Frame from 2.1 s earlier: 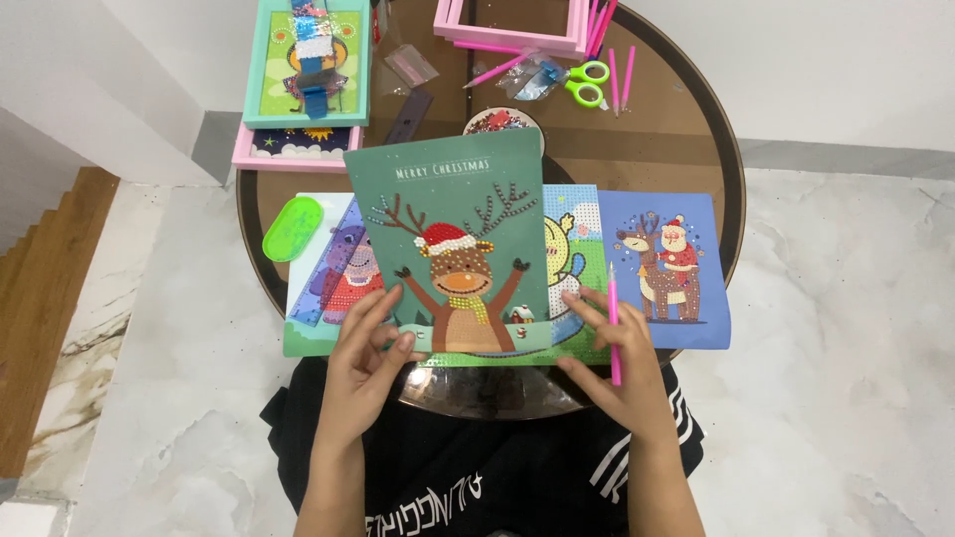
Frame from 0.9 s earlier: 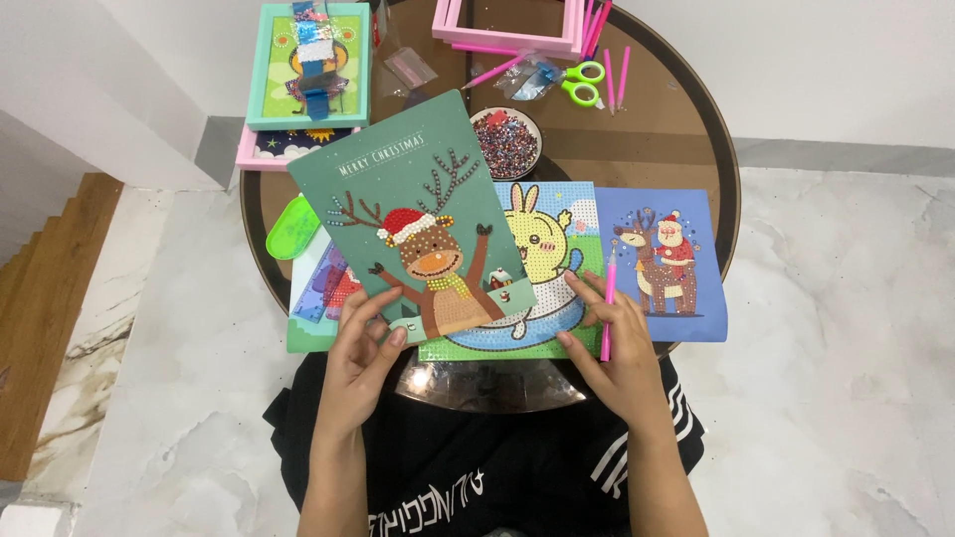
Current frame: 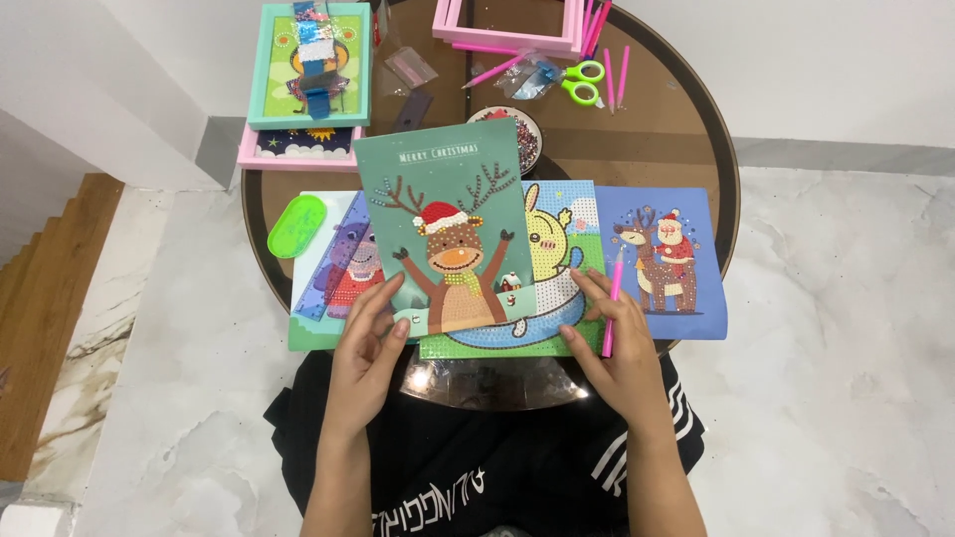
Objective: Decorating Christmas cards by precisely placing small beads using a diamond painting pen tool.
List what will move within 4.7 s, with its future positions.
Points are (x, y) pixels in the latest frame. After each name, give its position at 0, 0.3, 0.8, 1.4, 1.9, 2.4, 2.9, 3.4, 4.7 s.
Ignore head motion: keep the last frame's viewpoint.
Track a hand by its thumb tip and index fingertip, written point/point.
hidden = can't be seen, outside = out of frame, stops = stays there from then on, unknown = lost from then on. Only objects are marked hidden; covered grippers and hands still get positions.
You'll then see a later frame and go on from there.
green Merry Christmas reindeer card: (449, 234) (462, 241) (464, 244) (502, 360) (409, 416) (482, 412) (493, 381) (384, 356) (456, 401)
left hand: (407, 323)/(400, 278) (404, 322)/(399, 277) (406, 324)/(407, 284) (404, 337)/(414, 331) (390, 337)/(390, 340) (408, 340)/(411, 338) (404, 337)/(401, 329) (400, 333)/(391, 313) (403, 347)/(417, 320)

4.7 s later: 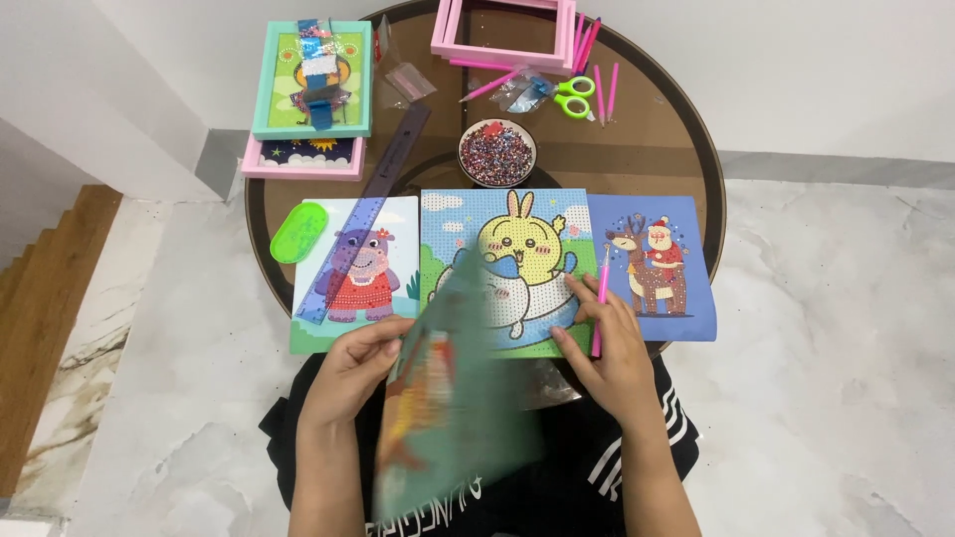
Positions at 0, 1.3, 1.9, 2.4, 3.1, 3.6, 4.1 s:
green Merry Christmas reindeer card: (454, 401) (464, 413) (510, 398) (416, 404) (484, 368) (369, 385) (446, 425)
left hand: (402, 348)/(416, 322) (407, 353)/(417, 332) (423, 353)/(439, 335) (416, 350)/(428, 331) (410, 334)/(434, 338) (407, 336)/(412, 375) (430, 357)/(444, 369)

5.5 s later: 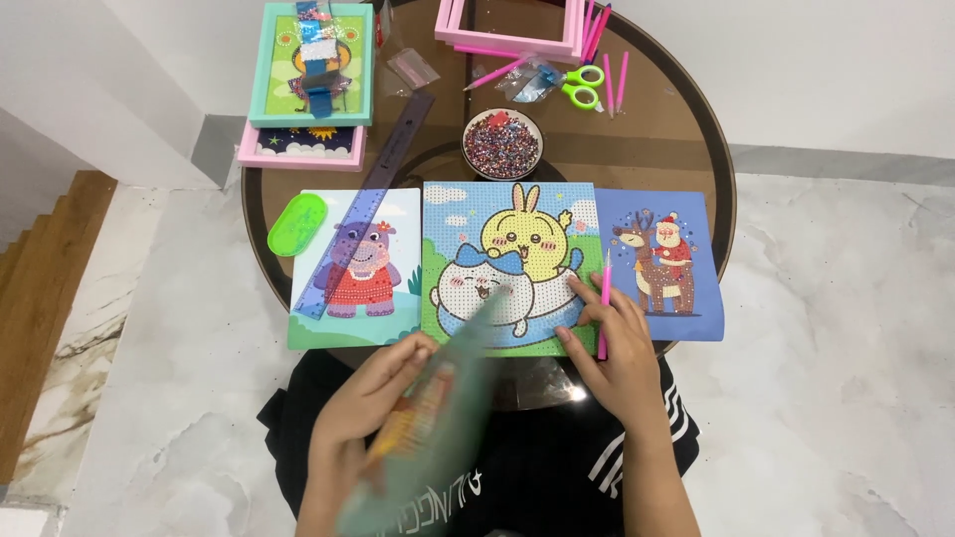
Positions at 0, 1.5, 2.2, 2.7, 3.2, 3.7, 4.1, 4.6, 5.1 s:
green Merry Christmas reindeer card: (430, 422) (431, 416) (427, 418) (401, 427) (443, 428) (503, 420) (492, 421) (422, 423) (469, 391)

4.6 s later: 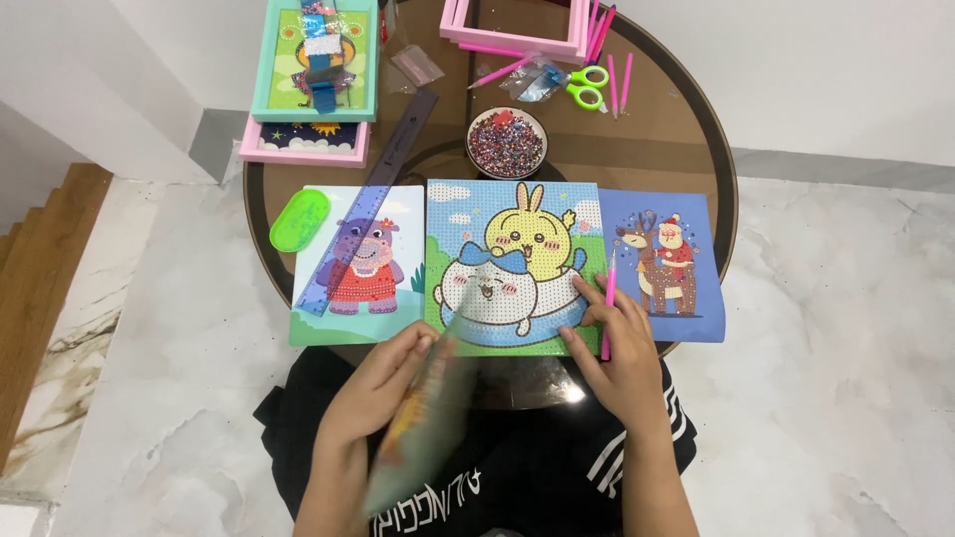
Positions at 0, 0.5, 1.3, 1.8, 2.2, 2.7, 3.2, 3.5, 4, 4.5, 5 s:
green Merry Christmas reindeer card: (424, 419) (472, 388) (462, 247) (458, 241) (454, 242) (466, 247) (474, 244) (480, 245) (478, 248) (473, 255) (469, 256)
pink diamond painting pen: (609, 304) (609, 304) (613, 300) (614, 303) (612, 300) (613, 308) (602, 318) (603, 322) (602, 323) (598, 326) (592, 329)
left hand: (426, 345)/(442, 357) (423, 337)/(437, 353) (393, 312)/(408, 302) (395, 315)/(405, 297) (396, 315)/(405, 291) (407, 318)/(412, 292) (414, 320)/(416, 294) (417, 321)/(421, 296) (424, 325)/(422, 292) (419, 332)/(419, 293) (426, 340)/(416, 294)
right hand: (559, 334)/(584, 331) (561, 332)/(583, 328) (563, 329)/(585, 327) (566, 325)/(582, 319) (566, 325)/(581, 318) (551, 347)/(582, 329) (538, 342)/(574, 339) (543, 338)/(573, 343) (546, 336)/(570, 344) (547, 337)/(568, 350) (547, 347)/(565, 353)

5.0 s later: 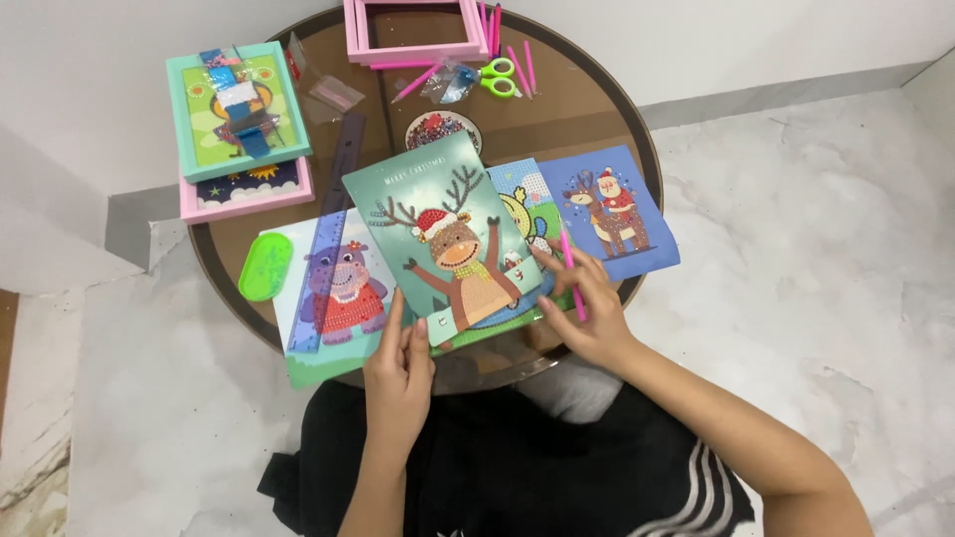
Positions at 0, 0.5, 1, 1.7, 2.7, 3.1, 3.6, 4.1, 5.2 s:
green Merry Christmas reindeer card: (443, 240) (446, 233) (445, 229) (446, 235) (452, 251) (451, 248) (388, 223) (312, 200) (274, 208)
pink diamond painting pen: (573, 273) (575, 272) (572, 273) (570, 272) (570, 272) (619, 281) (713, 261) (519, 33) (458, 102)
left hand: (426, 329)/(402, 291) (429, 330)/(403, 290) (428, 326)/(403, 287) (431, 329)/(402, 291) (428, 330)/(404, 293) (416, 329)/(395, 294) (378, 323)/(363, 301) (388, 309)/(366, 291) (369, 311)/(345, 300)
right hand: (537, 303)/(556, 302) (534, 310)/(555, 300) (529, 317)/(551, 295) (527, 317)/(552, 297) (529, 313)/(555, 297) (573, 311)/(595, 295) (692, 269)/(689, 258) (515, 16)/(490, 38) (454, 119)/(457, 113)

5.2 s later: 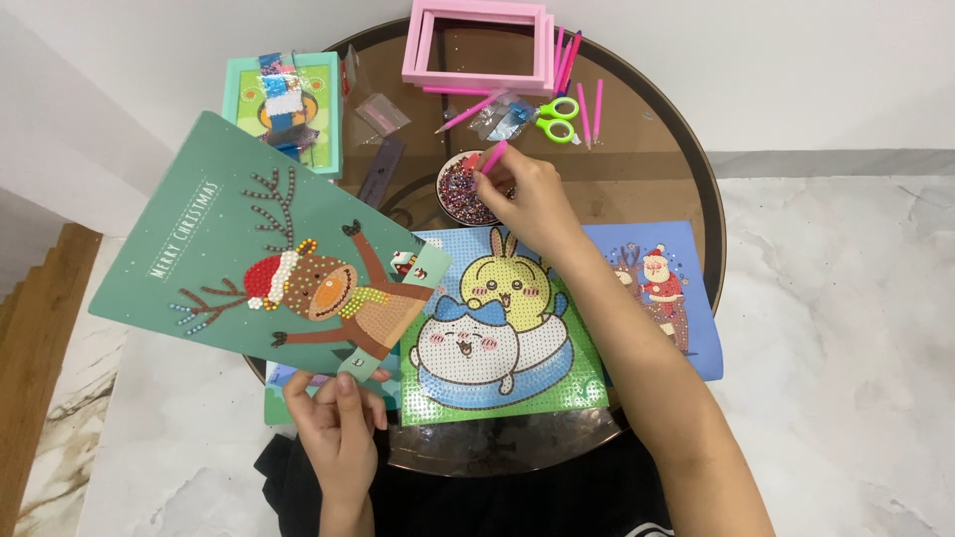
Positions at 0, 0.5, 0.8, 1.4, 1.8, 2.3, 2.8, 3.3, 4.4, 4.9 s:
pink diamond painting pen: (488, 166) (490, 164) (490, 163) (495, 161) (509, 147) (519, 142) (513, 144) (496, 158) (491, 159) (515, 145)
right hand: (480, 183)/(484, 177) (484, 176)/(485, 166) (483, 177)/(483, 168) (486, 176)/(487, 168) (495, 154)/(497, 154) (507, 156)/(509, 154) (499, 155)/(505, 154) (483, 171)/(490, 171) (481, 165)/(481, 160) (515, 129)/(524, 86)

